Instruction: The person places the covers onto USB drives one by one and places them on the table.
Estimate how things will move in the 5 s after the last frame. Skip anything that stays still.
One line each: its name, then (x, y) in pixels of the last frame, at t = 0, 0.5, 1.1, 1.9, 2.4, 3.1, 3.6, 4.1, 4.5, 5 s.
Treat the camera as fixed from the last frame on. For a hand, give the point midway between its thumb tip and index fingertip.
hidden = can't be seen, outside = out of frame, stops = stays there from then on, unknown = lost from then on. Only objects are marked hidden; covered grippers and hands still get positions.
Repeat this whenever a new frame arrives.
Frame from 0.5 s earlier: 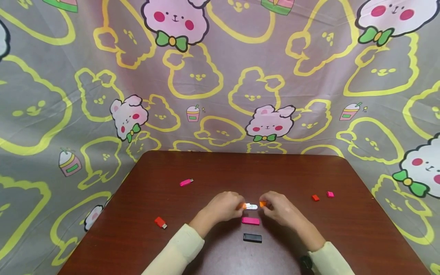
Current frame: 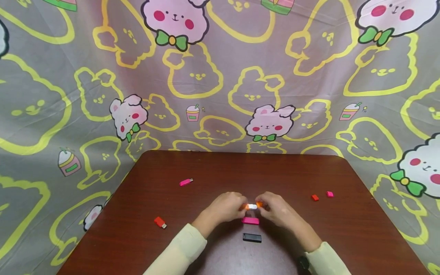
orange USB drive: (247, 207) (248, 207) (250, 206) (250, 207) (250, 202) (249, 193) stops
orange USB cap: (259, 205) (258, 206) (257, 206) (255, 207) (253, 202) (253, 193) stops
left hand: (243, 211) (244, 211) (245, 211) (246, 211) (248, 204) (247, 194) (247, 194) (246, 196) (232, 191) (208, 186)
right hand: (258, 207) (256, 208) (254, 210) (253, 209) (251, 205) (252, 195) (253, 195) (253, 196) (265, 191) (292, 189)

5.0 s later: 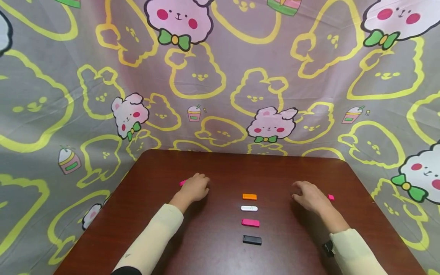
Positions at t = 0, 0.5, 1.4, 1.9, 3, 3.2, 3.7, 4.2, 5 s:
pink USB drive: (183, 183) (185, 182) (188, 182) (188, 182) (202, 183) (206, 183) (218, 188) (228, 193) (241, 201)
pink USB cap: (331, 197) (331, 197) (331, 198) (331, 197) (307, 192) (302, 192) (294, 193) (278, 197) (267, 201)
left hand: (208, 187) (196, 185) (185, 184) (186, 185) (198, 186) (204, 187) (215, 190) (226, 196) (238, 203)
right hand: (293, 192) (308, 194) (332, 197) (331, 197) (307, 195) (302, 195) (293, 195) (277, 198) (265, 204)

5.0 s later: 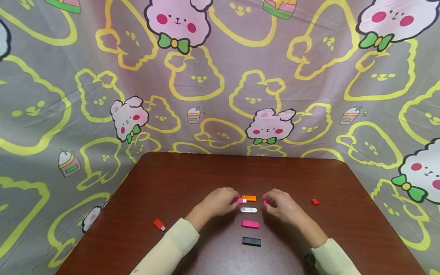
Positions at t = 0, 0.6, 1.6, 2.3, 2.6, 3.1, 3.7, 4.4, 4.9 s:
pink USB drive: (240, 201) (245, 204) (248, 206) (250, 206) (251, 204) (249, 187) stops
pink USB cap: (266, 201) (260, 205) (257, 206) (255, 207) (255, 204) (254, 188) stops
left hand: (238, 204) (242, 208) (245, 210) (246, 209) (246, 206) (247, 191) (247, 190) (234, 188) (215, 198)
right hand: (264, 204) (258, 208) (254, 210) (253, 209) (252, 207) (254, 189) (255, 190) (269, 191) (290, 197)

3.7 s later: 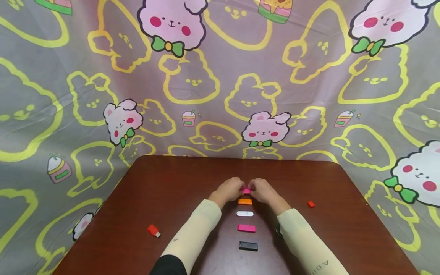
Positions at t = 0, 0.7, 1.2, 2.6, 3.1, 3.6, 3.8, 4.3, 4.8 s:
red USB drive: (153, 231) (153, 231) hidden (155, 232) (155, 231) (158, 231) (159, 230) (176, 224) (193, 220)
red USB cap: (311, 204) (311, 204) hidden (311, 203) (310, 205) (311, 204) (310, 203) (304, 206) (291, 208)
left hand: (243, 193) (230, 191) (211, 202) (160, 234) (158, 234) (157, 236) (158, 235) (174, 228) (191, 224)
right hand: (251, 193) (265, 194) (286, 199) (310, 205) (311, 207) (309, 206) (306, 206) (302, 209) (289, 211)

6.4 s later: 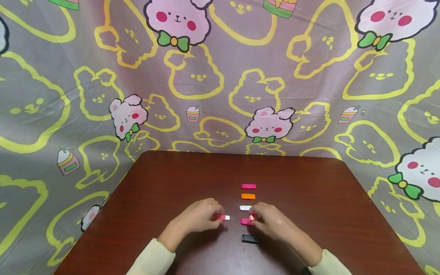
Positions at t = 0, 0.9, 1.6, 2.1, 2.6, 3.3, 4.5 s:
red USB drive: (222, 218) (229, 219) (230, 219) (230, 219) (231, 219) (232, 217) (226, 213)
red USB cap: (253, 217) (244, 220) (241, 221) (241, 220) (239, 221) (237, 218) (230, 214)
left hand: (221, 221) (229, 222) (229, 222) (230, 221) (232, 222) (233, 220) (225, 214)
right hand: (250, 221) (240, 223) (237, 225) (238, 225) (236, 224) (235, 222) (233, 214)

